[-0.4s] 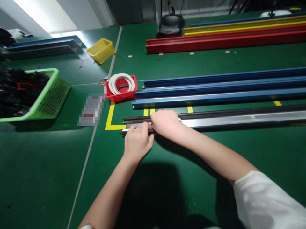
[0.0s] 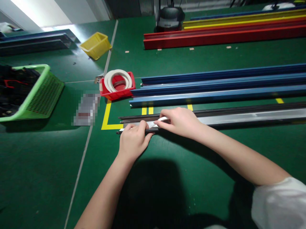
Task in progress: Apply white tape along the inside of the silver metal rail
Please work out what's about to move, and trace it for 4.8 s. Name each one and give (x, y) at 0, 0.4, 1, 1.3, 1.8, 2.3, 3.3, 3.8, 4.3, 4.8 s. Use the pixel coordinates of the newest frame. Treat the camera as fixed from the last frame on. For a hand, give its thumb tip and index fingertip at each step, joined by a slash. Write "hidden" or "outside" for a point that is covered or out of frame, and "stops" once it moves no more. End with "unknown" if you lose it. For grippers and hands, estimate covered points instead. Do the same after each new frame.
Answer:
silver metal rail with dark edges: (213, 119) (210, 119) (211, 120) (215, 119) (219, 119) (216, 118) (206, 118) stops
thin roll of white tape: (164, 120) (175, 122) (175, 123) (176, 124) (176, 124) (165, 122) (172, 121) (170, 121) (175, 122) (174, 121)
left hand: (153, 131)/(146, 129) (152, 132)/(147, 130) (151, 130)/(154, 129) (152, 130)/(156, 129) (157, 132)/(155, 130) (144, 134)/(144, 129) (149, 132)/(145, 126) (159, 135)/(152, 125) (158, 131)/(155, 116) (158, 131)/(155, 120)
right hand: (158, 122)/(164, 121) (172, 122)/(184, 127) (171, 125)/(184, 128) (171, 125)/(183, 129) (171, 126)/(183, 129) (161, 125)/(168, 128) (166, 125)/(175, 127) (166, 123)/(175, 127) (170, 126)/(177, 129) (170, 123)/(177, 127)

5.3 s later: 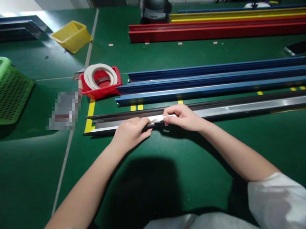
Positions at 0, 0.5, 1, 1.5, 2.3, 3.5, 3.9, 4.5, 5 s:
thin roll of white tape: (165, 118) (165, 118) (165, 118) (166, 118) (164, 117) (167, 115) (171, 115) (173, 114) (173, 117)
left hand: (151, 129)/(149, 125) (150, 130)/(149, 123) (151, 129)/(150, 123) (153, 129)/(152, 123) (153, 129)/(150, 122) (155, 129)/(155, 126) (157, 127)/(156, 124) (157, 128)/(158, 124) (161, 127)/(159, 126)
right hand: (163, 120)/(167, 126) (162, 120)/(166, 125) (161, 121)/(166, 126) (164, 121)/(166, 126) (169, 116)/(169, 124) (173, 107)/(181, 116) (179, 109)/(186, 118) (181, 108)/(189, 117) (179, 112)/(186, 120)

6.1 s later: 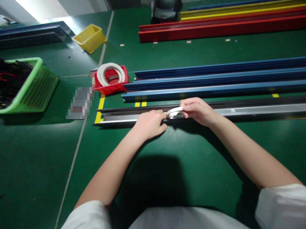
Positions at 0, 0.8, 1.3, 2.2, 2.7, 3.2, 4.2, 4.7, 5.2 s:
silver metal rail with dark edges: (203, 113) (204, 112) (204, 112) (209, 123) (194, 132) (183, 131) (181, 126) stops
thin roll of white tape: (177, 113) (179, 112) (179, 113) (182, 123) (181, 134) (190, 134) (195, 128) (194, 127) (198, 127)
left hand: (165, 123)/(165, 121) (166, 124)/(168, 120) (170, 126)/(170, 119) (175, 135)/(173, 129) (149, 146)/(153, 140) (140, 145)/(145, 138) (145, 138)/(148, 133) (146, 138)/(152, 133) (156, 140)/(156, 133)
right hand: (182, 110)/(188, 116) (184, 110)/(185, 118) (182, 111)/(185, 117) (189, 121)/(186, 127) (189, 134)/(186, 141) (187, 138)/(183, 143) (192, 133)/(191, 136) (192, 134)/(191, 137) (198, 133)/(194, 136)

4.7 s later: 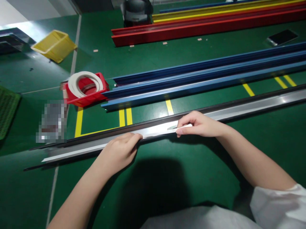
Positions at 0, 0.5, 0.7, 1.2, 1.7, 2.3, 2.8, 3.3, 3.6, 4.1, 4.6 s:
thin roll of white tape: (180, 127) (184, 127) (186, 127) (187, 126) (187, 126) (188, 125) (188, 124) (188, 124) (188, 125) stops
left hand: (135, 147)/(141, 140) (145, 147)/(145, 139) (148, 146)/(146, 139) (147, 142)/(150, 136) (149, 142)/(152, 134) (154, 140)/(158, 135) (156, 139)/(159, 134) (159, 139)/(161, 133) stops
right hand: (179, 134)/(178, 137) (183, 132)/(181, 136) (188, 132)/(186, 135) (187, 130)/(185, 134) (186, 131)/(184, 134) (187, 128)/(186, 133) (188, 128)/(186, 132) (188, 128)/(186, 132) (188, 128)/(186, 132) (188, 129)/(186, 133) (194, 124)/(189, 131)

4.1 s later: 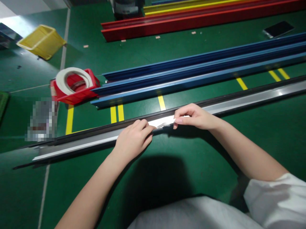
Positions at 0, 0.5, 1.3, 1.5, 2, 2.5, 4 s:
thin roll of white tape: (176, 120) (174, 120) (174, 119) (176, 116) (176, 114) (175, 106) (201, 107)
left hand: (151, 134)/(154, 129) (151, 134)/(154, 129) (152, 134)/(155, 129) (152, 134)/(155, 129) (152, 134)/(155, 129) (152, 134)/(155, 129) (156, 134)/(162, 127)
right hand: (176, 124)/(175, 128) (182, 119)/(178, 126) (180, 120)/(186, 124) (185, 111)/(187, 119) (188, 110)/(189, 116) (187, 102)/(180, 105) (208, 90)/(221, 101)

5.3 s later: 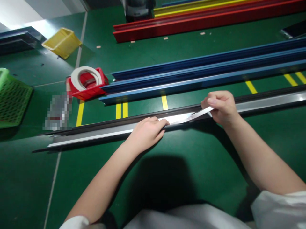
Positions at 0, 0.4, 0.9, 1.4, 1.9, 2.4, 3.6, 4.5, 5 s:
silver metal rail with dark edges: (170, 120) (170, 120) (171, 120) (171, 120) (171, 120) (168, 127) (153, 126) stops
thin roll of white tape: (201, 113) (201, 114) (199, 114) (199, 113) (200, 113) (192, 122) (182, 121) stops
left hand: (164, 130)/(168, 125) (166, 129)/(170, 124) (168, 129)/(172, 124) (171, 129)/(174, 124) (176, 130)/(175, 126) (165, 140)/(166, 135) (140, 139)/(144, 134) (150, 137)/(154, 132) (154, 136)/(156, 131)
right hand: (207, 100)/(219, 109) (206, 101)/(218, 109) (204, 102)/(216, 109) (204, 102)/(214, 109) (207, 105)/(212, 110) (198, 118)/(199, 121) (182, 121)/(183, 124) (178, 120)/(183, 122) (178, 126)/(181, 124)

